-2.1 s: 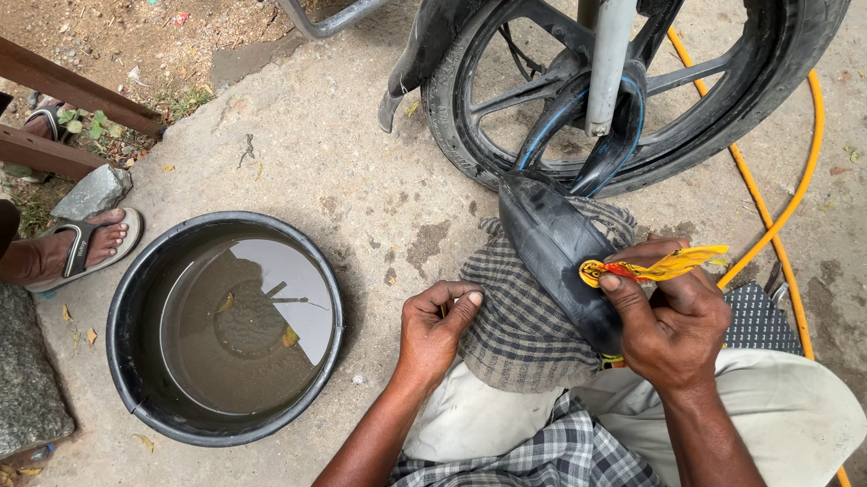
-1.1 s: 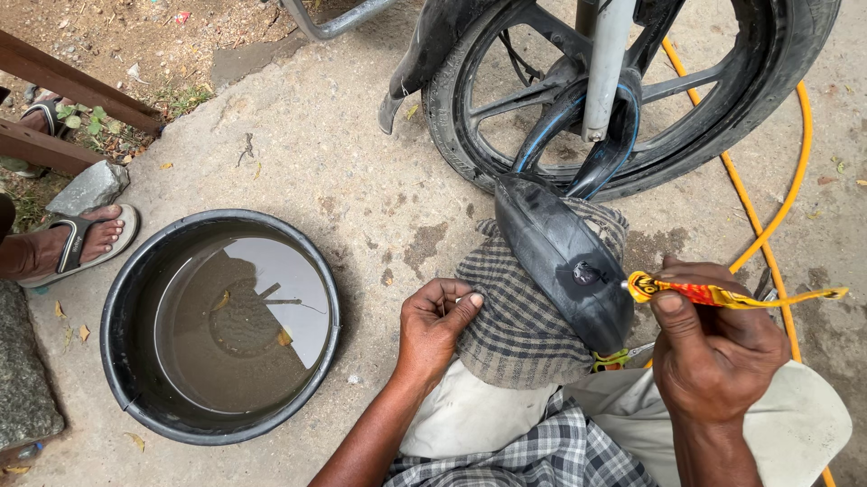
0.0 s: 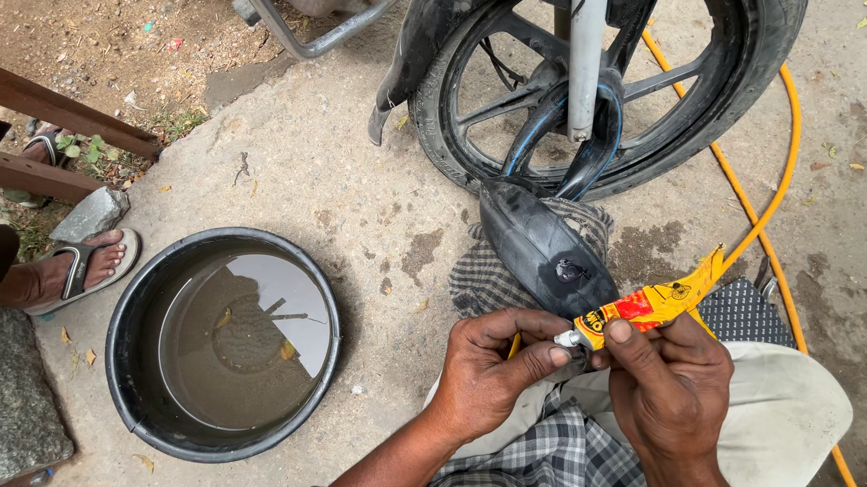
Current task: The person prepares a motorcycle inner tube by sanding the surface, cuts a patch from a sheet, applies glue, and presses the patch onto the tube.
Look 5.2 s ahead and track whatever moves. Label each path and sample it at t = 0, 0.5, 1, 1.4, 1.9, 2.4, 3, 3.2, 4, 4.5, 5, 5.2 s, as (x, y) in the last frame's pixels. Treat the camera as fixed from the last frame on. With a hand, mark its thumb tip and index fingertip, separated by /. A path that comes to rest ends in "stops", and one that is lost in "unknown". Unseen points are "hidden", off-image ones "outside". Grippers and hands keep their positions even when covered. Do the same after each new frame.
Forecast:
yellow and red glue tube: (645, 308) (646, 321) (656, 318) (657, 324) (645, 328) outside hidden hidden hidden hidden hidden hidden
small white glue cap: (565, 340) (566, 347) (571, 338) (573, 340) (568, 345) (797, 356) hidden hidden hidden hidden hidden hidden
black rubber inner tube: (539, 245) (539, 245) (539, 245) (539, 245) (539, 245) (539, 245) (537, 284) (551, 272) (532, 249) (534, 254) (538, 242) (532, 243)
left hand: (562, 352)/(567, 333) (556, 348)/(567, 338) (577, 365)/(555, 332) (584, 369)/(557, 318) (567, 340)/(569, 345) (411, 287)/(421, 324) (473, 266)/(480, 289) (497, 261)/(502, 293) (493, 252)/(498, 277) (499, 258)/(507, 279) stops
right hand: (623, 328)/(622, 310) (614, 341)/(621, 320) (628, 336)/(628, 322) (629, 339)/(630, 327) (619, 345)/(619, 330) (854, 378)/(855, 356) outside (738, 272)/(769, 208) (541, 342)/(558, 281) (533, 336)/(548, 276) (537, 332)/(555, 280) (548, 322)/(569, 271)

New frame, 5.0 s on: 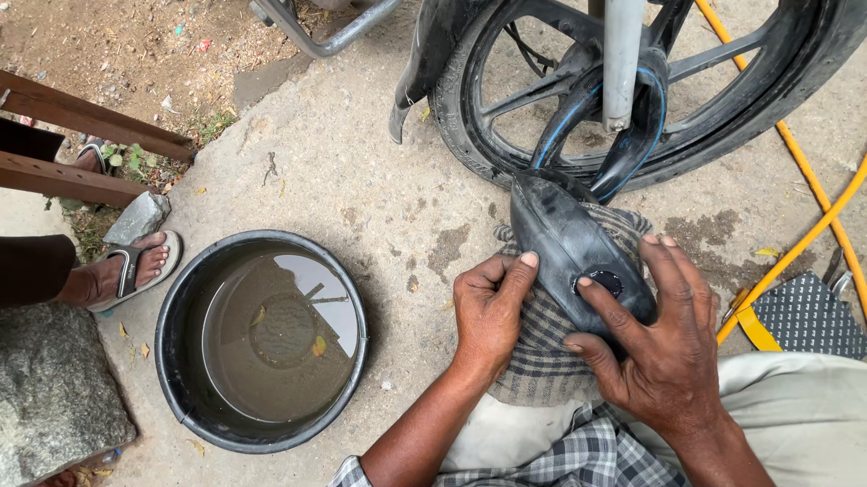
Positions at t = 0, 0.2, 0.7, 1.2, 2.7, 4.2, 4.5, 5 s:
black rubber inner tube: (569, 246) (563, 248) (559, 255) (557, 247) (558, 249) (557, 258) stops
right hand: (568, 347)/(588, 291) (580, 336)/(604, 281) (588, 332)/(608, 282) (571, 355)/(587, 303) (558, 341)/(575, 289) (596, 341)/(617, 297) (589, 342)/(608, 293) (572, 341)/(586, 283)

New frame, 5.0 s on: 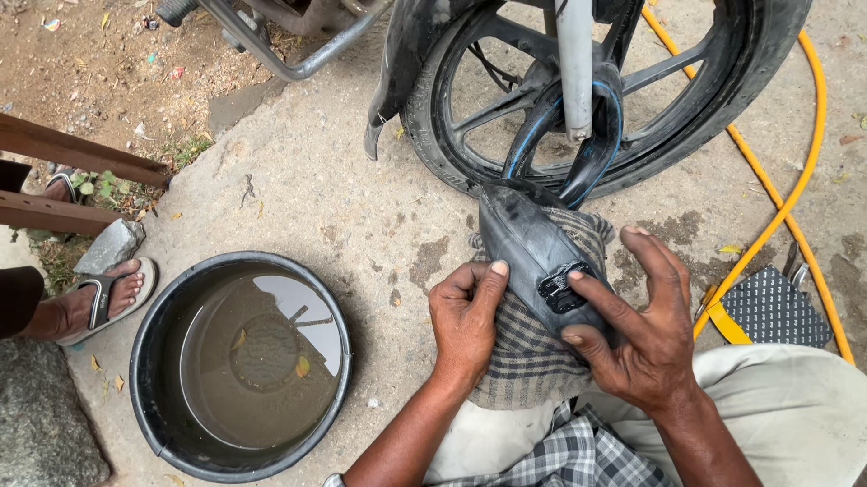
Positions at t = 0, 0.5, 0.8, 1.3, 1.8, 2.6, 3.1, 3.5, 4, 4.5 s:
right hand: (555, 335)/(566, 279) (546, 328)/(557, 275) (534, 337)/(543, 288) (558, 341)/(571, 294) (562, 340)/(572, 294) (561, 330)/(575, 276) (557, 340)/(564, 285) (535, 336)/(545, 284) (565, 346)/(579, 302) (570, 341)/(581, 289)

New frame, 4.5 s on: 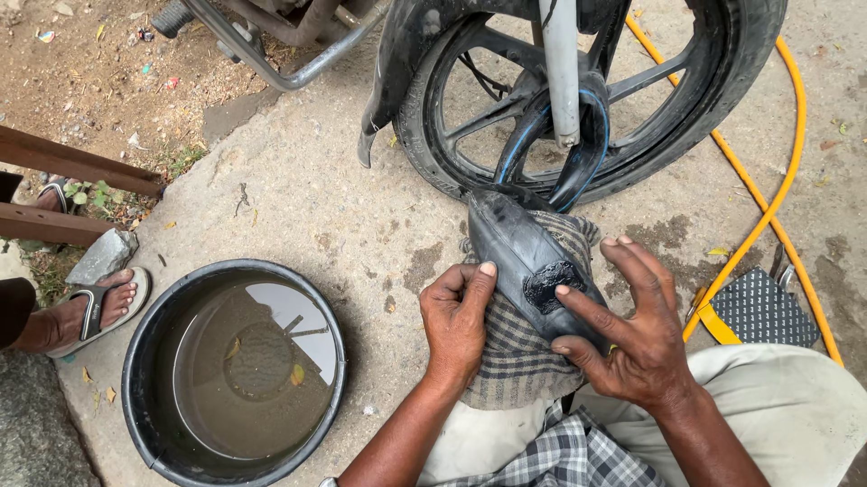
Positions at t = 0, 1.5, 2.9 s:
right hand: (557, 338)/(566, 287) (534, 333)/(544, 282) (544, 347)/(558, 298)

